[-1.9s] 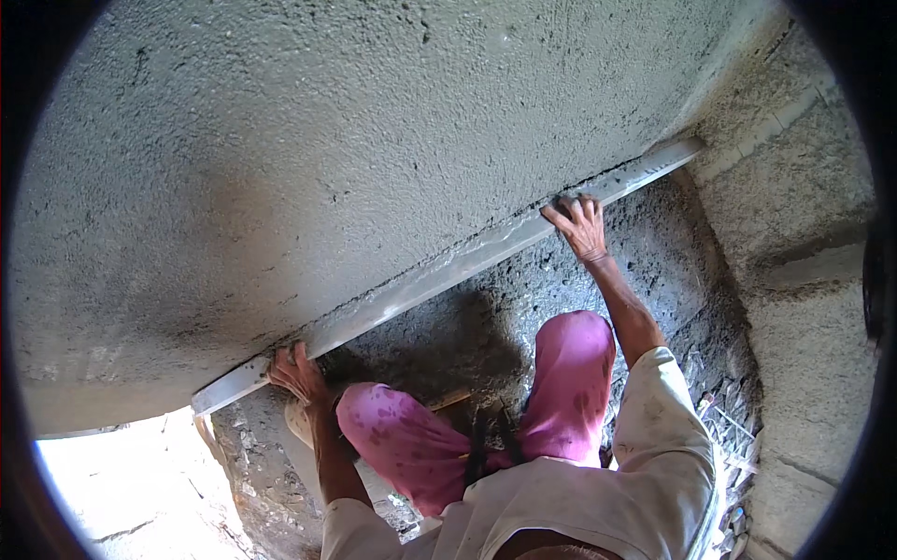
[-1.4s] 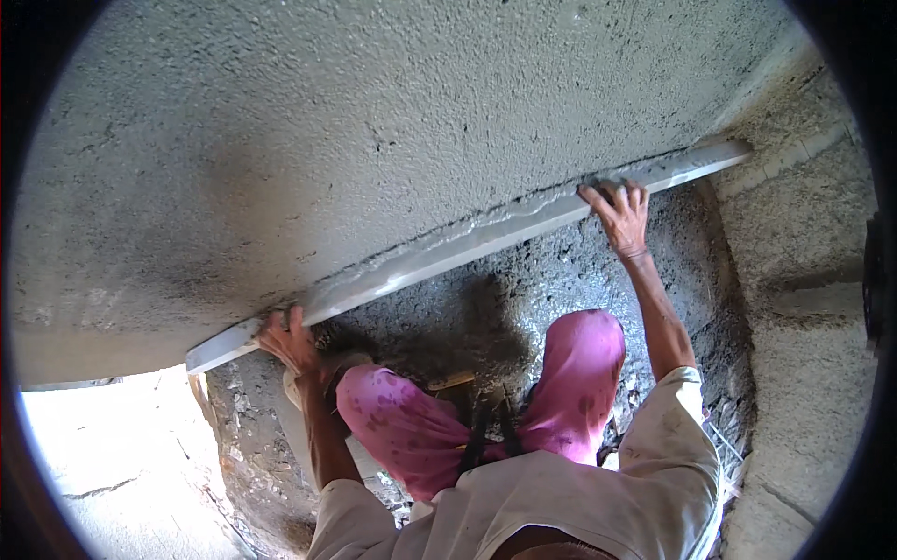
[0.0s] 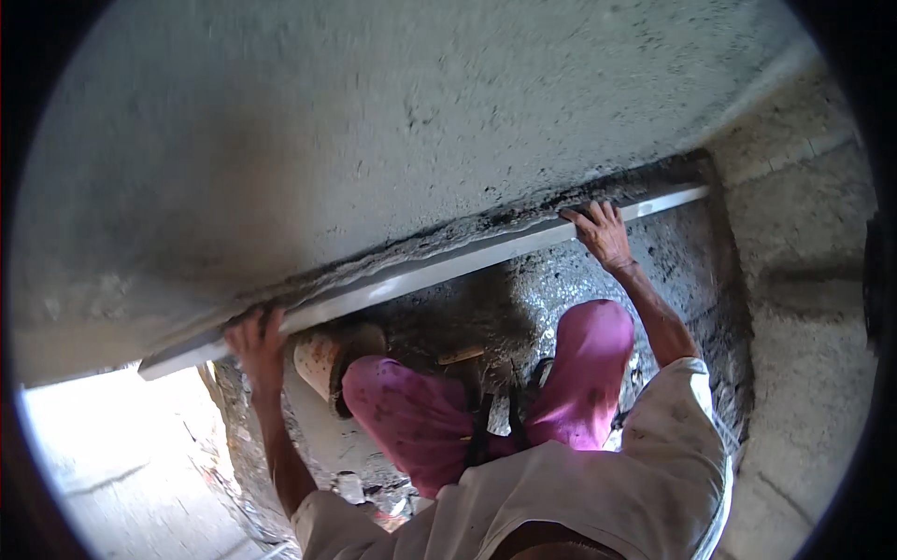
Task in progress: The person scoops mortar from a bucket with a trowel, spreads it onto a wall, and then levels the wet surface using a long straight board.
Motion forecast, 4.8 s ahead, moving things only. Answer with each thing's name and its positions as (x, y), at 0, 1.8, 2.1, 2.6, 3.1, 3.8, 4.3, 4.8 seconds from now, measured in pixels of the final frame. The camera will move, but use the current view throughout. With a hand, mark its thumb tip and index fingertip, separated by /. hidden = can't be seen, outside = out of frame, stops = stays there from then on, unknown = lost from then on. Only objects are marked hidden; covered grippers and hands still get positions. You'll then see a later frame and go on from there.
left hand: (277, 343)/(275, 313) outside/(133, 501) outside/(263, 558) (264, 512)/(222, 448) (295, 540)/(258, 503) outside outside unknown

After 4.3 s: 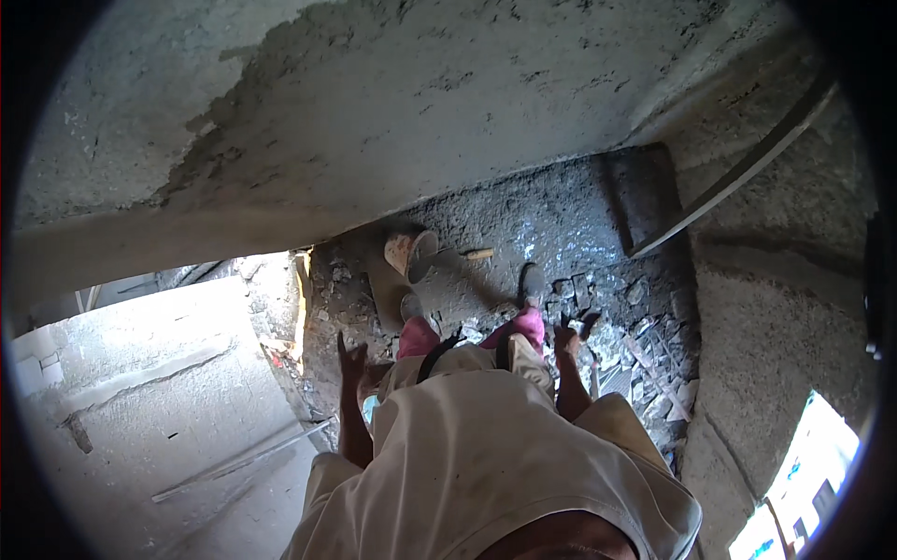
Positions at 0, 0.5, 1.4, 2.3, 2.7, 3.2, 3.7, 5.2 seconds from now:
left hand: (366, 347)/(341, 333) (165, 281)/(153, 284) (124, 230)/(112, 238) (284, 234)/(294, 219) (281, 243)/(288, 228) (272, 284)/(282, 268) (245, 287)/(250, 269) (231, 331)/(230, 320)
right hand: (558, 325)/(558, 335) (573, 303)/(587, 299) (398, 331)/(414, 324) (357, 375)/(370, 379) (305, 381)/(314, 387) (307, 409)/(318, 414) (288, 410)/(296, 414) (314, 413)/(322, 413)

